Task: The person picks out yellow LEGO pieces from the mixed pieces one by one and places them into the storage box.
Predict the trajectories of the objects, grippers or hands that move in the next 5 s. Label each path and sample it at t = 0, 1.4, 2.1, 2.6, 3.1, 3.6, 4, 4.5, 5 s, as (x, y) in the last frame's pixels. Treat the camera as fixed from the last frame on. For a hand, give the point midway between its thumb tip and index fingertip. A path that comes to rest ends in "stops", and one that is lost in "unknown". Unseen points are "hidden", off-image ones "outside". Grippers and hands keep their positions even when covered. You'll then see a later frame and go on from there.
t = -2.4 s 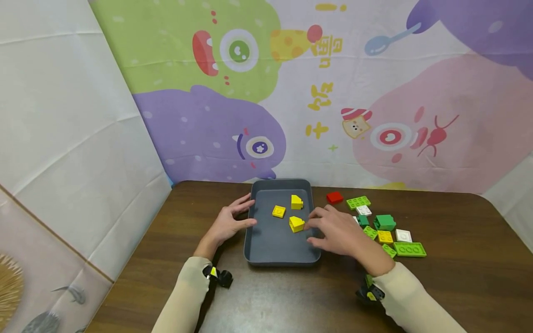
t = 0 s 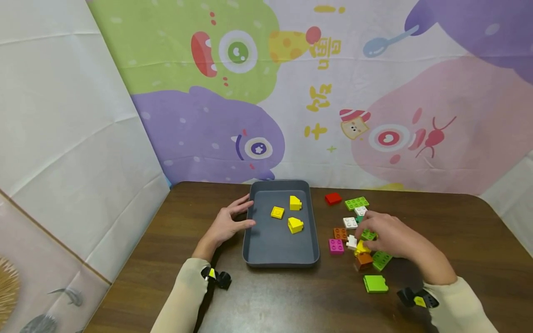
yellow sloped LEGO brick: (362, 248) (361, 250) (360, 251) (362, 249) (362, 242) (364, 230) (364, 221) stops
right hand: (351, 240) (348, 255) (347, 257) (348, 254) (348, 245) (349, 234) (349, 223) stops

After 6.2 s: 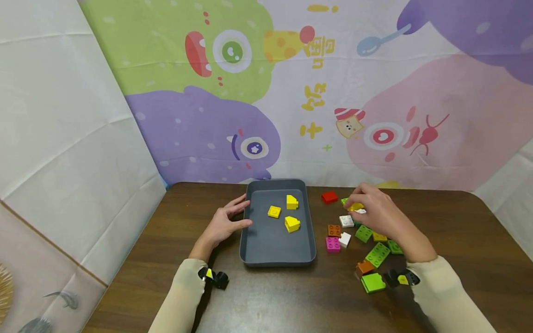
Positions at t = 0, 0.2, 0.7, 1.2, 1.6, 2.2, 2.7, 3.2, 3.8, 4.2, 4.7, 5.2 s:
yellow sloped LEGO brick: (356, 207) (353, 206) (348, 204) (340, 202) (331, 199) (320, 195) (310, 195) (296, 197) (280, 195) (277, 197) (272, 205) (272, 217)
right hand: (341, 210) (339, 210) (334, 209) (326, 207) (318, 205) (308, 201) (298, 202) (286, 204) (271, 203) (267, 206) (265, 213) (266, 223)

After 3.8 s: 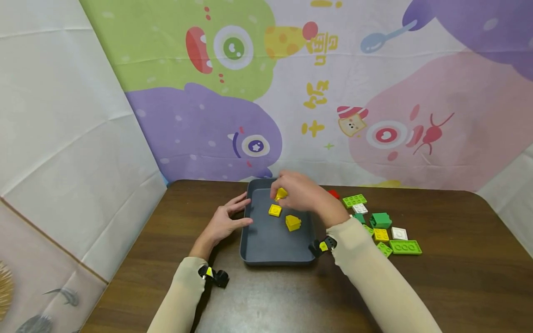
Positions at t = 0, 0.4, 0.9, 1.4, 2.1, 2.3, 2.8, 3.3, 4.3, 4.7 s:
yellow sloped LEGO brick: (281, 193) (278, 196) (273, 204) (272, 216) (274, 223) stops
right hand: (272, 201) (268, 205) (265, 212) (267, 222) (269, 229) (269, 230) (268, 230) (267, 231) (267, 232) (265, 228)

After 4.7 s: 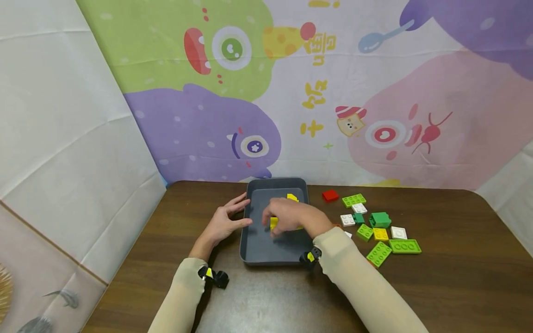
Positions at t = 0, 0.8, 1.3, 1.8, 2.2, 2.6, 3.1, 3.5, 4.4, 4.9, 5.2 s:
right hand: (265, 228) (264, 221) (269, 220) (278, 222) (287, 223) (294, 223) (302, 222) (313, 221) (336, 224) (348, 226) (356, 226)

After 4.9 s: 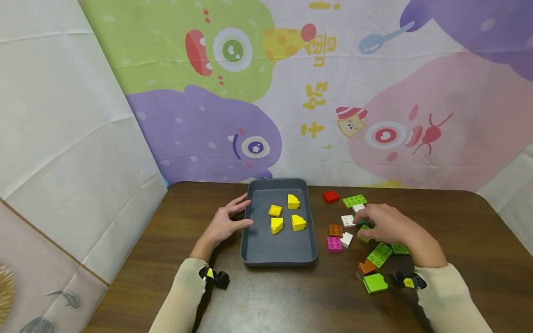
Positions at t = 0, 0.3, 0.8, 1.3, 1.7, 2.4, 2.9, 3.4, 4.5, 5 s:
yellow square LEGO brick: (382, 235) (382, 235) (382, 235) (382, 235) (380, 233) (379, 232) (379, 232) (379, 232) (375, 223) (372, 217)
right hand: (348, 227) (357, 227) (366, 227) (365, 230) (364, 233) (364, 235) (365, 235) (365, 235) (359, 227) (356, 220)

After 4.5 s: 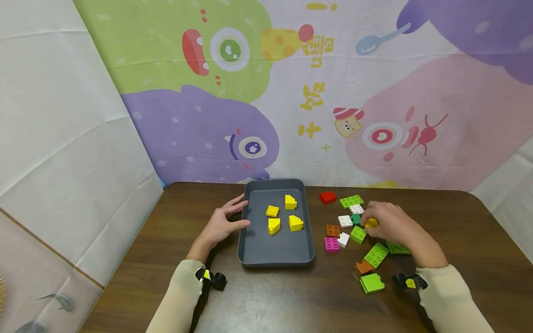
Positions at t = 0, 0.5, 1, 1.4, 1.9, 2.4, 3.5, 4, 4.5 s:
yellow square LEGO brick: (371, 223) (368, 217) (364, 212) (364, 211) (367, 209) (368, 202) (358, 199) (354, 195) (345, 192)
right hand: (356, 227) (353, 221) (349, 213) (349, 211) (350, 209) (353, 203) (341, 201) (337, 199) (329, 196)

